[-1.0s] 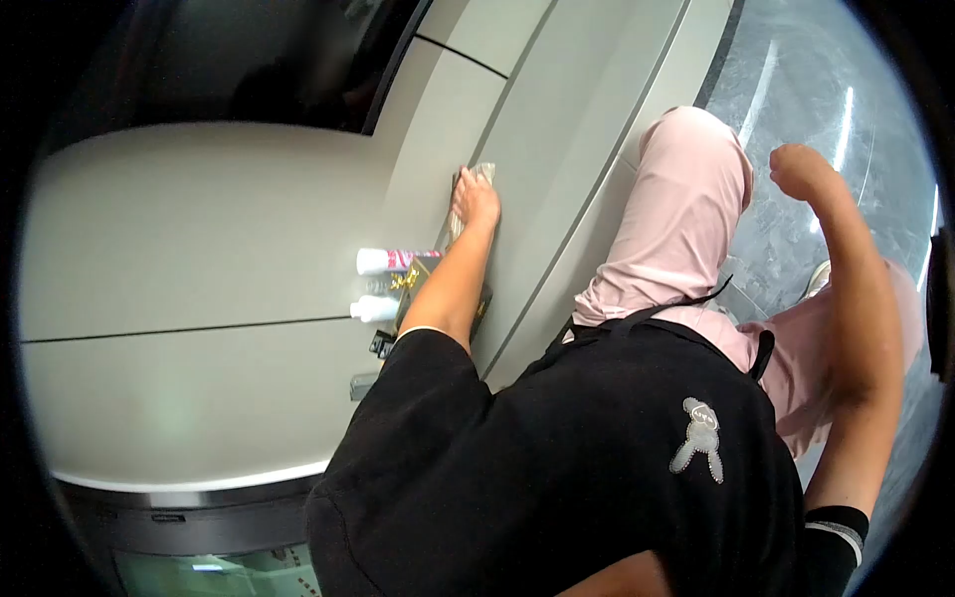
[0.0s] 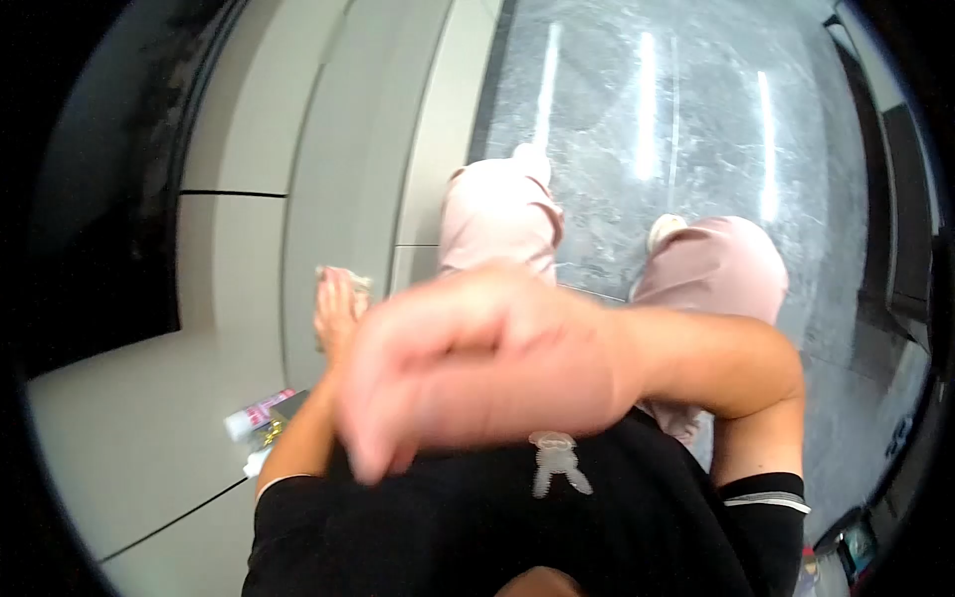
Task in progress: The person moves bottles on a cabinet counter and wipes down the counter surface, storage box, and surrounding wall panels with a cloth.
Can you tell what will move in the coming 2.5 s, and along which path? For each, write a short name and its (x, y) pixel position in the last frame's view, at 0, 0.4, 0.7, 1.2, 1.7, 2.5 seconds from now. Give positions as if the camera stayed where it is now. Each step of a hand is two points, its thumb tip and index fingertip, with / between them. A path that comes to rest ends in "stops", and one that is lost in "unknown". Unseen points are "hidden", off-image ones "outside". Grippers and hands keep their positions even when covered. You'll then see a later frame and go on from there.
beige striped cloth: (346, 298) (326, 244) (350, 297) (353, 254) (362, 238) (384, 140)
left hand: (363, 295)/(338, 273) (324, 228)/(306, 218) (368, 287)/(349, 254) (380, 254)/(358, 221) (399, 252)/(377, 208) (421, 142)/(407, 105)
right hand: (384, 400)/(380, 440) outside (354, 550)/(394, 563) (415, 212)/(432, 210) (446, 88)/(458, 85) (514, 52)/(529, 54)

